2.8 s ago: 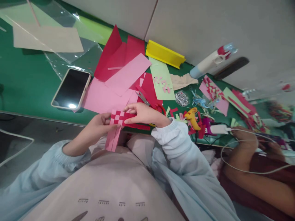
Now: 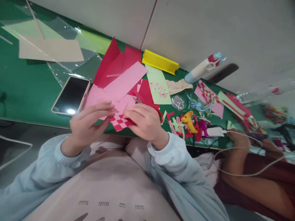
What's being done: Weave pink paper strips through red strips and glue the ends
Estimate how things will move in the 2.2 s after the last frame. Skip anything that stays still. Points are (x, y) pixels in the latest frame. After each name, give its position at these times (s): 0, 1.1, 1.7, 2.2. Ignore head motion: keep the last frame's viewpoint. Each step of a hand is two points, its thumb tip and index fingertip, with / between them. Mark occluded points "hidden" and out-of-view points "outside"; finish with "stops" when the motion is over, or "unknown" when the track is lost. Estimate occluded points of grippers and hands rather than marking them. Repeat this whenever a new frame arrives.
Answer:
left hand: (110, 119)/(115, 115) (114, 117)/(113, 107) (115, 117)/(113, 104) (102, 129)/(109, 126)
right hand: (128, 117)/(123, 119) (130, 119)/(127, 122) (131, 124)/(128, 122) (126, 136)/(125, 125)

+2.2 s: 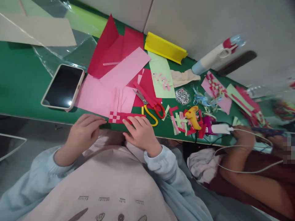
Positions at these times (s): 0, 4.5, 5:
yellow hot glue gun: (193, 115) (192, 112) (200, 112)
right hand: (125, 132)/(123, 121) (191, 121)/(196, 117) (202, 121)/(205, 115)

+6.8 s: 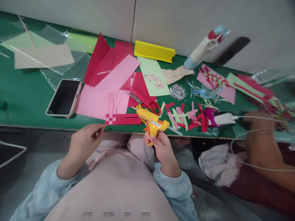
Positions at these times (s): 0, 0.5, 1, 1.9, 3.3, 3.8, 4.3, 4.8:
yellow hot glue gun: (152, 120) (149, 113) (148, 113) (140, 109) (128, 131) (126, 134) stops
left hand: (103, 129)/(104, 127) (113, 128)/(116, 124) (113, 128)/(116, 124) (116, 123)/(115, 123) (111, 120)/(109, 122) stops
right hand: (150, 134)/(148, 138) (146, 123)/(147, 117) (145, 123)/(146, 118) (135, 121)/(135, 123) (131, 139)/(130, 145) (130, 141)/(127, 139) (128, 142)/(127, 142) (129, 142)/(128, 142)

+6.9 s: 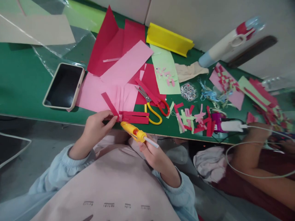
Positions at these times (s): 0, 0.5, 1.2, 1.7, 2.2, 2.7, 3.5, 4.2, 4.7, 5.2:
yellow hot glue gun: (134, 132) (135, 131) (135, 132) (135, 132) (133, 131) (133, 131) (133, 131) (134, 131) (133, 133) (142, 132)

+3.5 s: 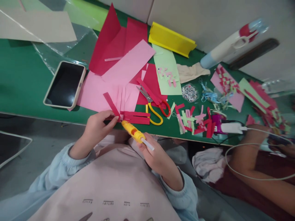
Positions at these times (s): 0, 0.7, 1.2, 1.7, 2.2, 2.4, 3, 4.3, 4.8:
yellow hot glue gun: (134, 131) (135, 131) (134, 134) (143, 132) (151, 131) (154, 130) hidden (160, 138) (159, 138)
left hand: (118, 117)/(115, 120) (118, 118)/(115, 120) (117, 118)/(115, 121) (117, 118)/(115, 120) (117, 118)/(115, 119) (117, 118)/(115, 120) (114, 120)/(119, 119) (112, 123)/(121, 122) (114, 123)/(123, 122)

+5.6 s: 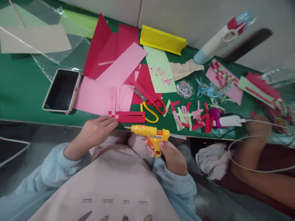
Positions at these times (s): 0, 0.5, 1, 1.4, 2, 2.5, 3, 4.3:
red and pink woven paper strips: (118, 114) (119, 114) (136, 117) (116, 101) (135, 116) (117, 114) hidden (112, 114)
yellow hot glue gun: (153, 134) (153, 135) (162, 136) (170, 134) (169, 134) (156, 132) (136, 122) (130, 120)
left hand: (108, 125)/(118, 125) (104, 122)/(113, 123) (134, 115)/(134, 113) (139, 114)/(138, 112) (138, 112)/(137, 111) (110, 103)/(109, 105) unknown
right hand: (159, 140)/(145, 144) (158, 141)/(146, 144) (168, 143)/(154, 144) (175, 141)/(163, 144) (175, 140)/(161, 141) (163, 137)/(151, 141) (140, 128)/(137, 136) (134, 126)/(129, 131)

